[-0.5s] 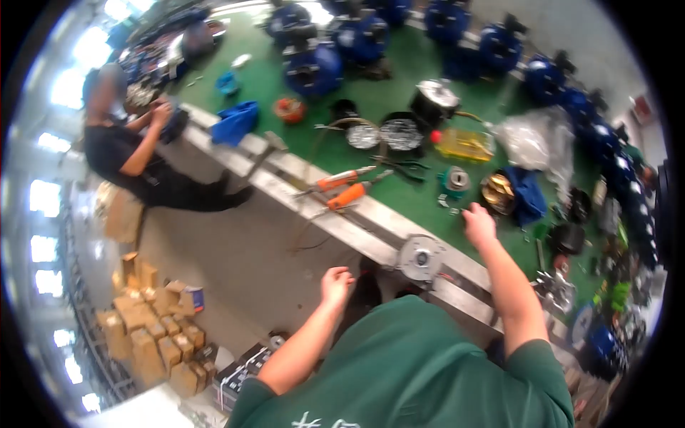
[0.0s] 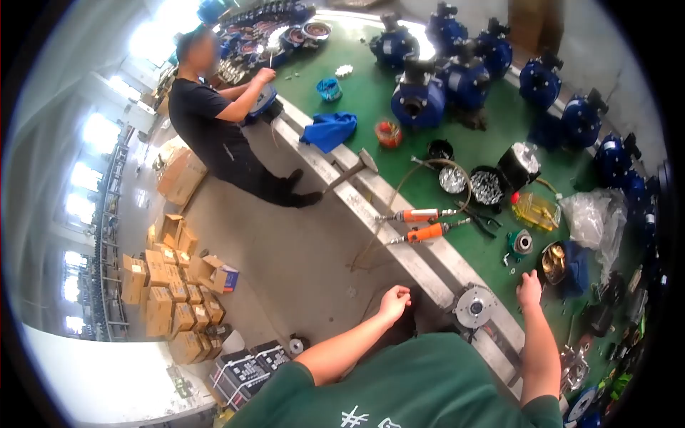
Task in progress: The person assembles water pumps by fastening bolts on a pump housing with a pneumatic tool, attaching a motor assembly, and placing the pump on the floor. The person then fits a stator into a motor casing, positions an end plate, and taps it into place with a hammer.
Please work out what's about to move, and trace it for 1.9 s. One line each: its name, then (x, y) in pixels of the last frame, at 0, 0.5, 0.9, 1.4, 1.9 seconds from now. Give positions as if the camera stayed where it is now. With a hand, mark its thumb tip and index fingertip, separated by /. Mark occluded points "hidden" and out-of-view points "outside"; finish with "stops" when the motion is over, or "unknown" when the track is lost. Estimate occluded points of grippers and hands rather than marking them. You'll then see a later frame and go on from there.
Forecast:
small dark metal bolt: hidden (534, 317) (516, 341) (500, 343) (499, 341)
left hand: (408, 294)/(409, 292) (408, 288)/(409, 285) (426, 266)/(428, 262) (462, 256)/(472, 232) (447, 231)/(451, 195)
right hand: (522, 287)/(523, 280) (532, 322)/(535, 316) (508, 342)/(513, 336) (492, 343)/(497, 339) (491, 342)/(496, 337)

